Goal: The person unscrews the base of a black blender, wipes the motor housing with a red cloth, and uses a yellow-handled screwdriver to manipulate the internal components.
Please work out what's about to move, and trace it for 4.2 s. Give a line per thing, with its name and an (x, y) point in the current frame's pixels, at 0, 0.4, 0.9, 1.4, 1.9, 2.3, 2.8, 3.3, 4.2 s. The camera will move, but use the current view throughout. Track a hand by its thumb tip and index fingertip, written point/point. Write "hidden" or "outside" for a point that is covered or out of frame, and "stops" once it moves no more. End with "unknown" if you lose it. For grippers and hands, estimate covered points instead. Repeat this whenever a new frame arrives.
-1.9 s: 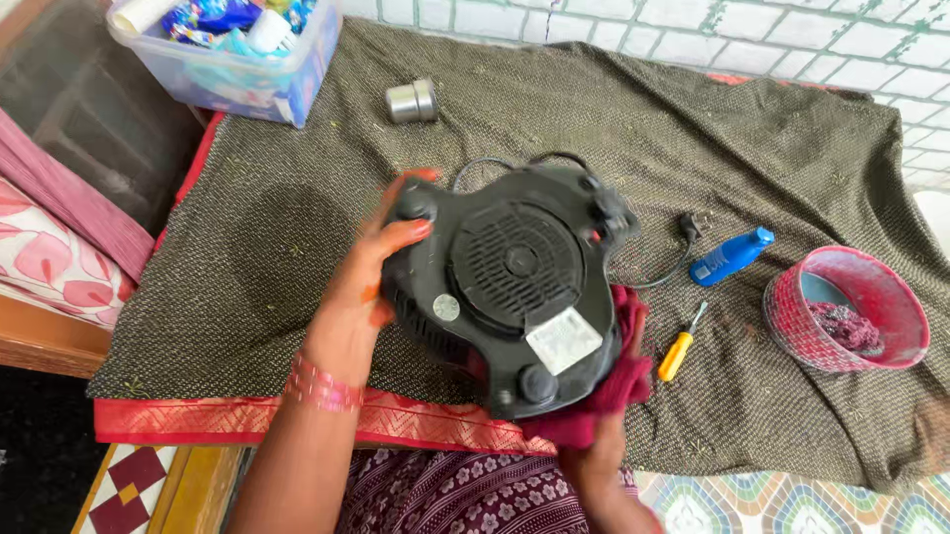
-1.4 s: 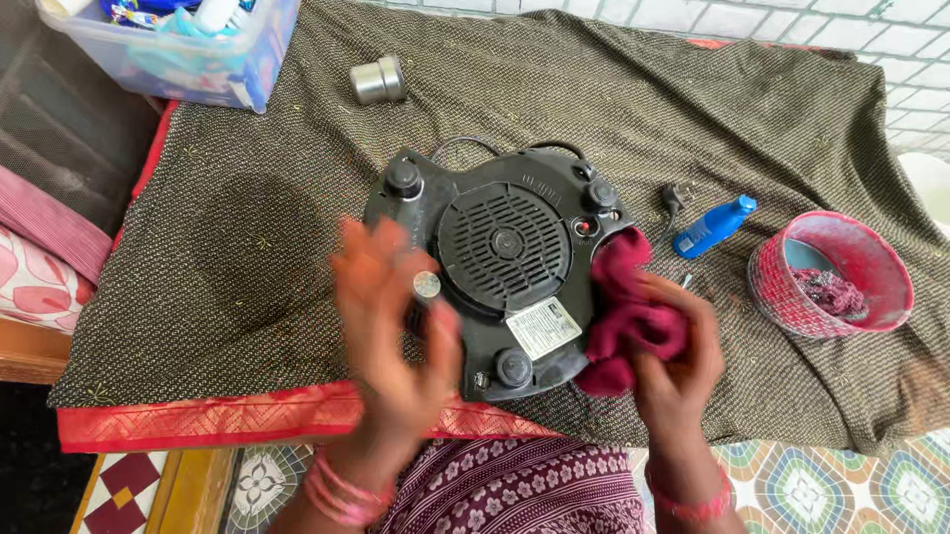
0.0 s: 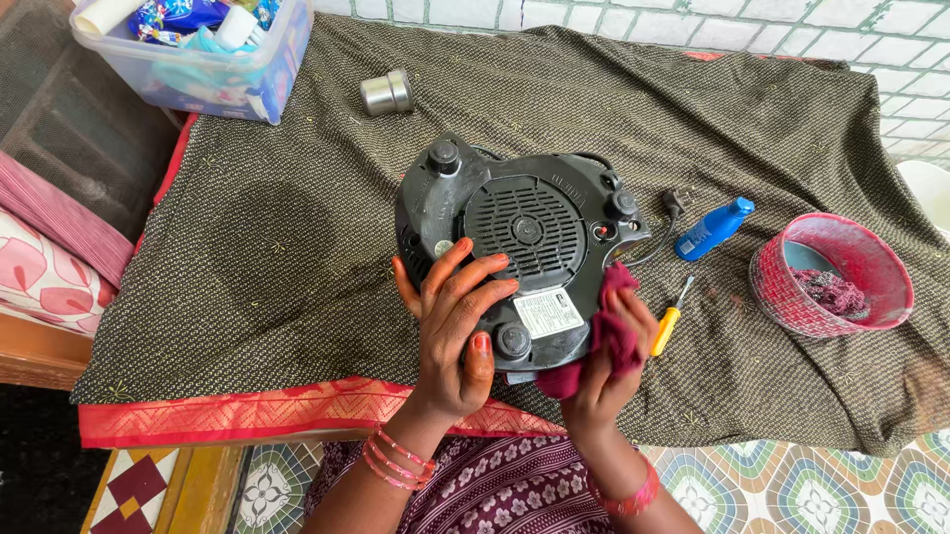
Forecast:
dark red cloth: (606, 334) (561, 377) (612, 305) (534, 211) (524, 255) (559, 291) (498, 238) (566, 251) (505, 220)
left hand: (484, 335)/(514, 285) (469, 331)/(503, 292) (475, 331)/(496, 300) (455, 165)/(436, 113) (469, 170)/(447, 132) (467, 171)/(445, 139) (477, 134)/(444, 137) (457, 140)/(438, 143) (441, 139)/(431, 143)
right hand: (602, 344)/(604, 305) (506, 398)/(518, 381) (616, 294)/(607, 273) (535, 216)/(527, 173) (490, 262)/(469, 211) (573, 302)/(539, 273) (502, 243)/(470, 209) (575, 259)/(553, 215) (506, 219)/(482, 182)

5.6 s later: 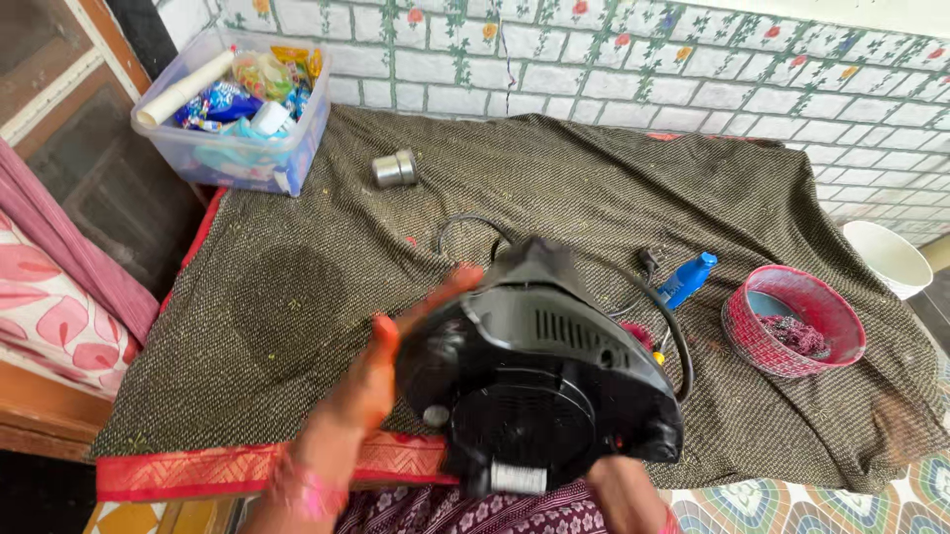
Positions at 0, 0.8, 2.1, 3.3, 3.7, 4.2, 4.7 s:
black blender base with power cord: (537, 371) (511, 293) (536, 325) (508, 323) (518, 315) (519, 304) (507, 303)
dark red cloth: (635, 335) (591, 248) (652, 347) (515, 252) (591, 286) (559, 373) (650, 343)
left hand: (379, 316)/(455, 273) (460, 287)/(444, 208) (646, 205)/(658, 193) (474, 248)/(487, 247) (466, 231)/(491, 233) (459, 274)/(462, 255) (586, 452)/(585, 422)
right hand: (601, 369)/(576, 356) (571, 238)/(571, 197) (674, 353)/(682, 323) (504, 219)/(503, 213) (576, 253)/(550, 248) (568, 385)/(577, 326) (706, 336)/(714, 300)

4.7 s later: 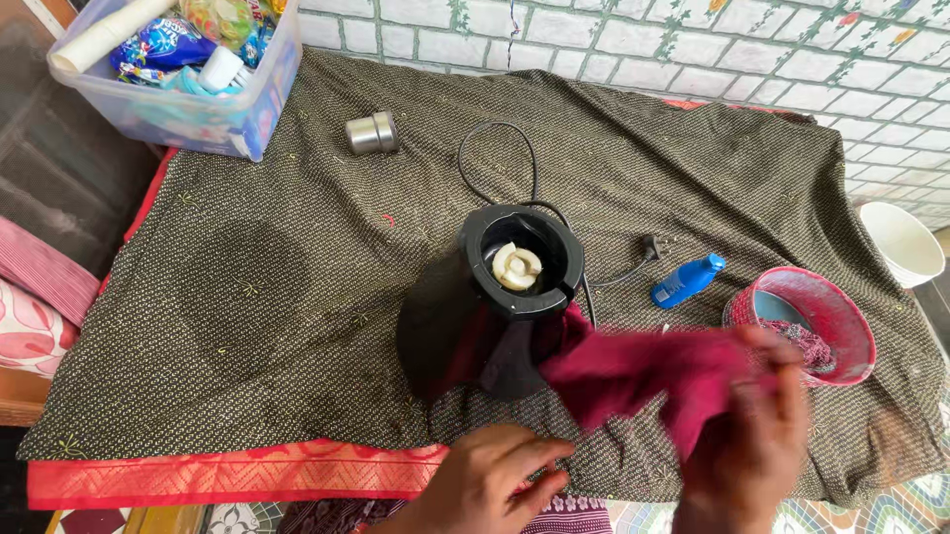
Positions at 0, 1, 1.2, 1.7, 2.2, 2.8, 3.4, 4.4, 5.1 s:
black blender base with power cord: (490, 304) (481, 289) (487, 287) (480, 286) (480, 286) (479, 287) (470, 282) (497, 290) (490, 277)
dark red cloth: (653, 374) (516, 239) (565, 292) (537, 264) (527, 278) (494, 271) (497, 240) (579, 367) (544, 239)
left hand: (566, 485)/(568, 450) (534, 334)/(453, 257) (538, 335)/(452, 255) (534, 337)/(451, 256) (532, 340)/(454, 257) (532, 337)/(450, 258) (532, 332)/(453, 256) (506, 367)/(441, 297) (506, 365)/(447, 300)
right hand: (723, 378)/(737, 329) (505, 261)/(523, 259) (595, 260)/(592, 278) (543, 271)/(535, 240) (525, 288)/(516, 269) (468, 292)/(493, 233) (464, 311)/(454, 202) (542, 351)/(552, 334) (568, 222)/(538, 196)

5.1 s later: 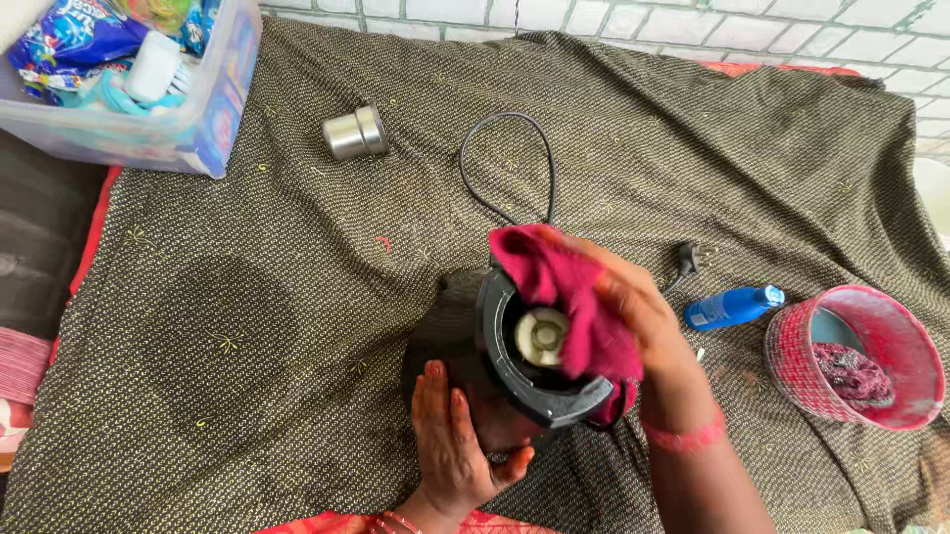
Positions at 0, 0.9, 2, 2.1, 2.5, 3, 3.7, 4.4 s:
black blender base with power cord: (508, 356) (498, 413) (519, 431) (519, 431) (519, 431) (519, 431) (533, 417) (522, 345)
dark red cloth: (572, 304) (547, 386) outside outside outside outside (520, 518) outside
left hand: (530, 453)/(456, 389) (517, 462)/(444, 408) outside outside outside outside/(347, 525) (620, 425)/(575, 411) (613, 194)/(554, 220)
right hand: (603, 287)/(562, 246) (484, 429)/(514, 388) outside outside outside outside (598, 447)/(592, 415) (653, 509)/(634, 440)

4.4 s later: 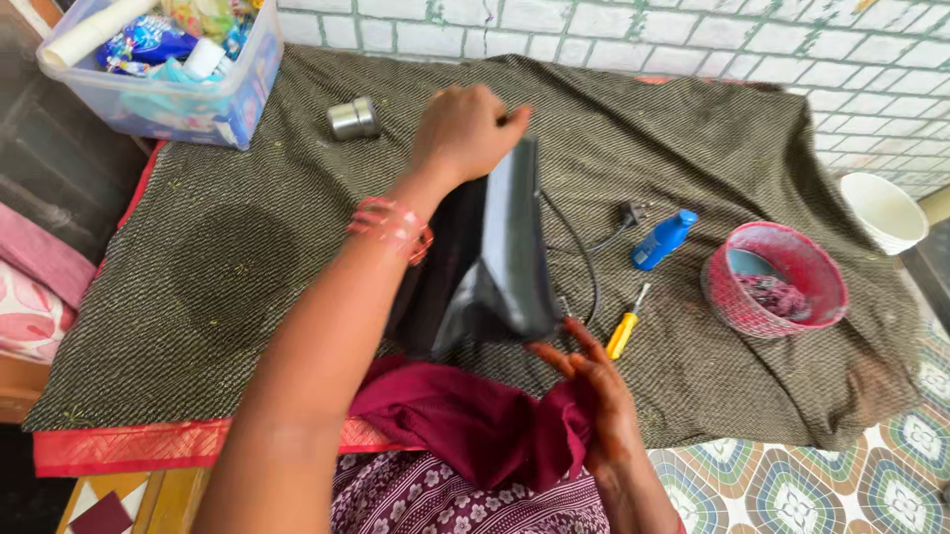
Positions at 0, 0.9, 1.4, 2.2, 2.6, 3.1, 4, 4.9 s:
black blender base with power cord: (478, 252) (489, 260) (468, 267) (455, 237) (444, 240) (444, 240) (437, 249) (452, 238)
dark red cloth: (475, 418) (475, 399) (461, 400) (427, 386) (541, 387) (488, 355) (483, 256) (504, 257)
left hand: (530, 108)/(494, 137) (565, 129)/(522, 123) (526, 204)/(504, 192) (383, 201)/(363, 183) (500, 415)/(493, 398) (484, 397)/(478, 391) (447, 155)/(453, 171) (434, 165)/(448, 192)
right hand: (578, 360)/(567, 320) (546, 347)/(588, 300) (533, 300)/(563, 275) (462, 370)/(457, 343) (663, 354)/(674, 336) (561, 384)/(560, 362) (513, 218)/(514, 214) (449, 282)/(427, 249)

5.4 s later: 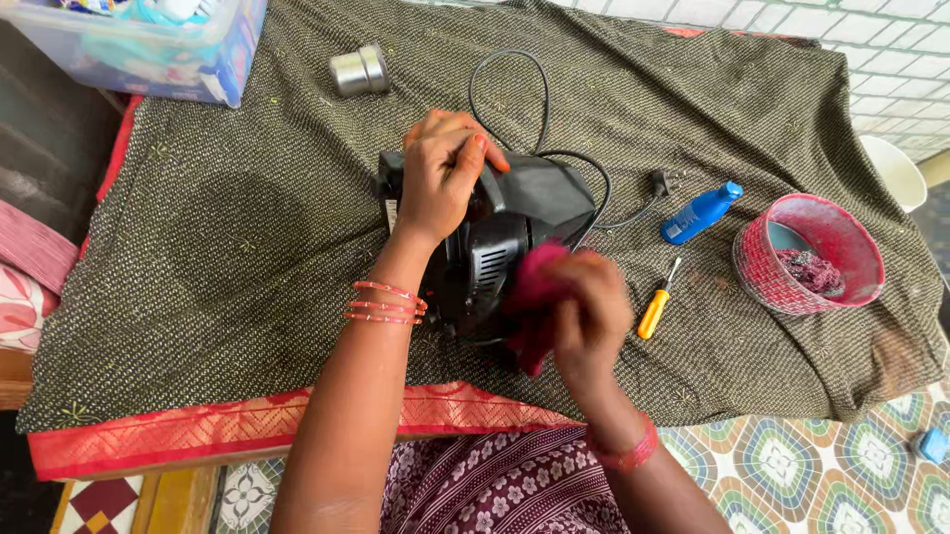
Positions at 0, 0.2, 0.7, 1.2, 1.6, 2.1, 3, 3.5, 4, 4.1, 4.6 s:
black blender base with power cord: (493, 234) (493, 231) (487, 231) (485, 225) (487, 231) (487, 235) (497, 227) (497, 230) (492, 222) (491, 221) (498, 213)
dark red cloth: (537, 301) (541, 272) (533, 279) (524, 268) (534, 298) (525, 310) (536, 293) (539, 295) (540, 296) (553, 286) (526, 293)
right hand: (545, 302)/(524, 297) (517, 269)/(498, 235) (484, 309)/(465, 278) (484, 277)/(474, 253) (546, 277)/(538, 260) (528, 316)/(522, 306) (555, 257)/(552, 235) (554, 251)/(559, 231) (561, 263)/(552, 250) (589, 232)/(588, 218) (526, 276)/(534, 251)

